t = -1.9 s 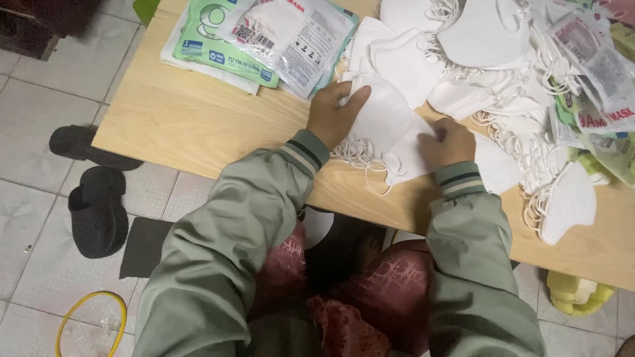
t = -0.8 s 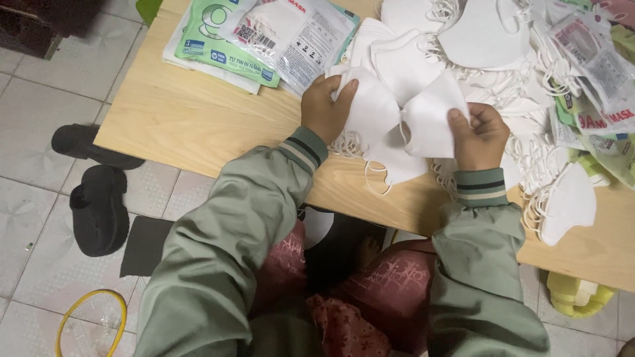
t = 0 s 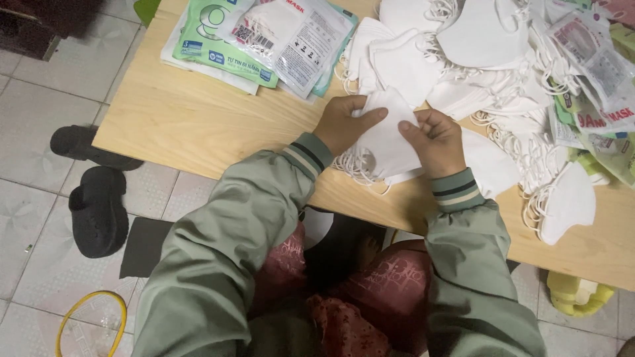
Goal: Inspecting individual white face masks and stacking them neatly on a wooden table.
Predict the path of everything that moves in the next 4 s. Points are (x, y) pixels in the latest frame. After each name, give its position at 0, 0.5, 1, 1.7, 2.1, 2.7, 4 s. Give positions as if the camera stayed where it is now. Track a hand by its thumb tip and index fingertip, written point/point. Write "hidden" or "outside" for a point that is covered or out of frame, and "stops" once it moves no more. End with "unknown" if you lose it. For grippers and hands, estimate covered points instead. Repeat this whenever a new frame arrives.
stack of white face masks: (382, 137) (381, 117) (375, 115) (390, 130) (387, 140) (389, 150) (403, 112)
white face mask: (402, 177) (400, 166) (443, 115) (398, 126) hidden hidden hidden
left hand: (388, 108)/(382, 108) (365, 92)/(364, 94) (363, 86)/(364, 91) (382, 98)/(382, 105) (390, 117)/(381, 110) (399, 132)/(400, 130) (386, 100)/(375, 113)
right hand: (406, 124)/(409, 123) (400, 149)/(415, 128) (462, 116)/(472, 111) (402, 122)/(410, 122) (396, 129)/(411, 119) (407, 139)/(413, 134) (404, 142)/(397, 132)

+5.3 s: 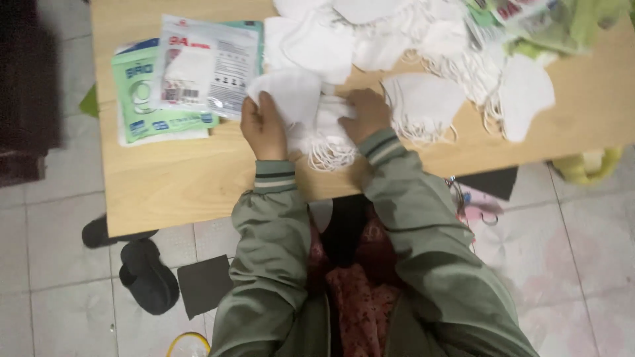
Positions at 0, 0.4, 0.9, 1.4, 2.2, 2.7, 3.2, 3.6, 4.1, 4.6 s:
stack of white face masks: (288, 97) (293, 103) (314, 114) (219, 83) (263, 92) (274, 89) (270, 94) (283, 87) (293, 77) (310, 100)
white face mask: (333, 119) (342, 89) (314, 109) hidden hidden hidden hidden hidden hidden hidden
white face mask: hidden hidden hidden (282, 126) (304, 93) (278, 88) hidden hidden hidden hidden
white face mask: hidden hidden hidden hidden hidden hidden (319, 118) (316, 109) (318, 95) (309, 100)
left hand: (263, 98)/(267, 101) (274, 95)/(268, 86) (291, 94)/(297, 86) (184, 94)/(189, 87) (246, 85)/(248, 78) (247, 88)/(246, 79) (237, 94)/(238, 96) (254, 81)/(259, 92) (283, 68)/(283, 69) (297, 87)/(294, 76)
right hand: (343, 117)/(348, 96) (352, 84)/(357, 77) (317, 103)/(321, 97) (285, 123)/(299, 91) (323, 78)/(329, 72) (314, 91)/(334, 77) (324, 114)/(337, 91) (330, 108)/(335, 92) (330, 92)/(334, 87) (314, 95)/(321, 84)

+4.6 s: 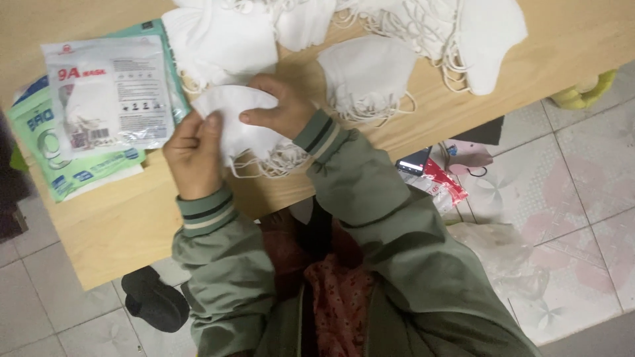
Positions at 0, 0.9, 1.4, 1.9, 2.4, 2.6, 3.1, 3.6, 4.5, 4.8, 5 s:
stack of white face masks: (238, 121) (198, 115) (180, 117) (230, 124) (226, 120) (209, 117) (203, 115) (183, 118) (205, 119) stops
white face mask: hidden (269, 123) (245, 117) (233, 125) (226, 120) hidden hidden hidden hidden hidden hidden
white face mask: hidden hidden hidden hidden hidden (264, 113) (262, 110) (279, 97) (208, 119) hidden hidden
left hand: (215, 112)/(207, 99) (161, 123)/(160, 115) (157, 124)/(151, 115) (206, 120)/(202, 109) (203, 121)/(155, 99) (177, 127)/(171, 112) (170, 127)/(167, 115) (160, 131)/(154, 116) (170, 123)/(170, 130) (173, 122)/(174, 129) (177, 121)/(175, 125)
right hand: (240, 114)/(247, 96) (287, 105)/(291, 96) (259, 94)/(264, 89) (246, 102)/(253, 95) (253, 81)/(250, 81) (266, 110)/(274, 95) (271, 122)/(277, 90) (292, 72)/(295, 72) (274, 128)/(281, 90) (274, 126)/(279, 91) (282, 115)/(282, 91)

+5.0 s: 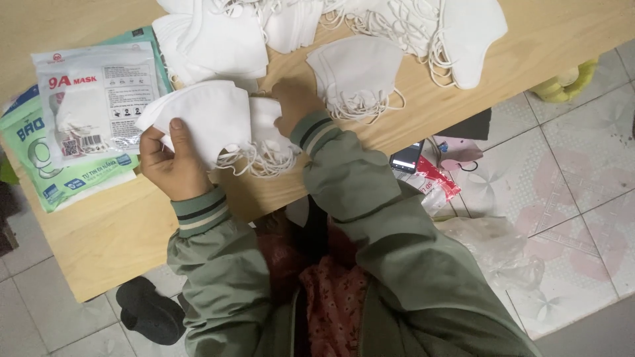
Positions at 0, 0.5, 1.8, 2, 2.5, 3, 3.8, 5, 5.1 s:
stack of white face masks: (203, 119) (220, 126) (233, 129) (211, 127) (207, 133) (192, 131) (217, 131) (214, 134) (210, 135)
white face mask: (265, 119) (278, 94) (236, 126) hidden hidden hidden hidden hidden hidden
white face mask: hidden hidden hidden (277, 103) (279, 98) (277, 82) (221, 126) hidden hidden
white face mask: hidden hidden hidden hidden hidden hidden (273, 106) (279, 100) (275, 87)
left hand: (172, 123)/(170, 127) (189, 124)/(169, 110) (198, 126)/(191, 119) (179, 128)/(170, 123) (174, 128)/(152, 115) (165, 135)/(161, 121) (183, 125)/(184, 120) (178, 127)/(181, 122) (174, 128)/(177, 123)
right hand: (275, 116)/(274, 93) (296, 92)/(292, 66) (257, 82)/(255, 75) (282, 99)/(290, 72) (288, 102)/(296, 73) (292, 71)/(297, 60) (266, 96)/(273, 74) (287, 87)/(293, 75) (294, 67)/(299, 58)

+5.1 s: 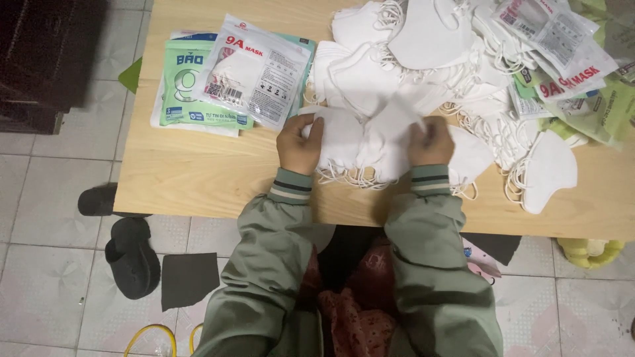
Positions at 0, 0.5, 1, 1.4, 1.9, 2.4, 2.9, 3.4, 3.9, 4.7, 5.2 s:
stack of white face masks: (335, 139) (343, 145) (347, 141) (338, 133) (342, 135) (341, 135) (340, 135) (331, 131) (354, 152) (354, 152) (334, 127)
white face mask: (391, 131) (359, 146) (349, 141) hidden hidden hidden hidden hidden hidden hidden hidden
white face mask: hidden hidden hidden (380, 147) (380, 147) (383, 149) (386, 141) (388, 133) (357, 150) (356, 150) hidden
left hand: (316, 120)/(318, 117) (329, 122)/(330, 120) (325, 121)/(324, 119) (316, 118)/(316, 116) (318, 118)/(318, 115) (318, 118)/(318, 116) (317, 118)/(318, 116) (316, 118)/(314, 116) (341, 127)/(341, 128) (337, 122)/(340, 124) (307, 114)/(306, 108)
right hand: (415, 126)/(423, 121) (381, 134)/(383, 131) (382, 132)/(390, 127) (383, 148)/(402, 130) (391, 149)/(403, 133) (408, 138)/(414, 130) (410, 130)/(416, 126) (414, 122)/(417, 118) (377, 130)/(379, 127) (376, 130)/(377, 127) (379, 147)/(397, 128)

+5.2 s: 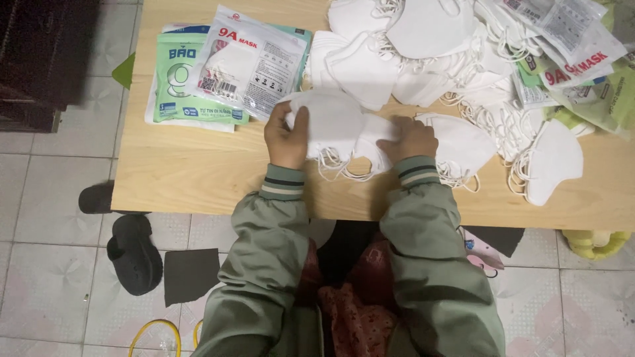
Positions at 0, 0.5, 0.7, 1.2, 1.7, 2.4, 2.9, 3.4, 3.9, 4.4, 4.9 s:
stack of white face masks: (329, 121) (332, 126) (334, 128) (332, 131) (331, 126) (329, 124) (329, 123) (330, 133) (351, 136) stops
white face mask: (377, 137) (387, 133) (398, 128) (370, 148) (336, 126) hidden hidden hidden hidden hidden hidden
white face mask: hidden hidden hidden hidden (374, 144) (374, 141) (392, 128) (375, 141) (355, 136) hidden hidden
white face mask: hidden hidden hidden hidden hidden hidden hidden (463, 144) (463, 144) (463, 144) (429, 94)
left hand: (302, 109)/(300, 102) (302, 112)/(308, 101) (303, 113)/(309, 103) (318, 111)/(321, 111) (312, 111)/(311, 112) (305, 107)/(305, 108) (304, 105)/(304, 105) (320, 112)/(318, 112) (329, 117)/(327, 118) (321, 116)/(323, 119) (326, 118)/(321, 119)
right hand: (377, 141)/(396, 120) (400, 126)/(411, 120) (406, 125)/(419, 113) (376, 149)/(380, 133) (373, 133)/(386, 119) (375, 146)/(395, 125) (414, 120)/(422, 116) (393, 124)/(391, 120) (388, 115)/(386, 117) (388, 136)/(404, 120) (452, 102)/(455, 103)

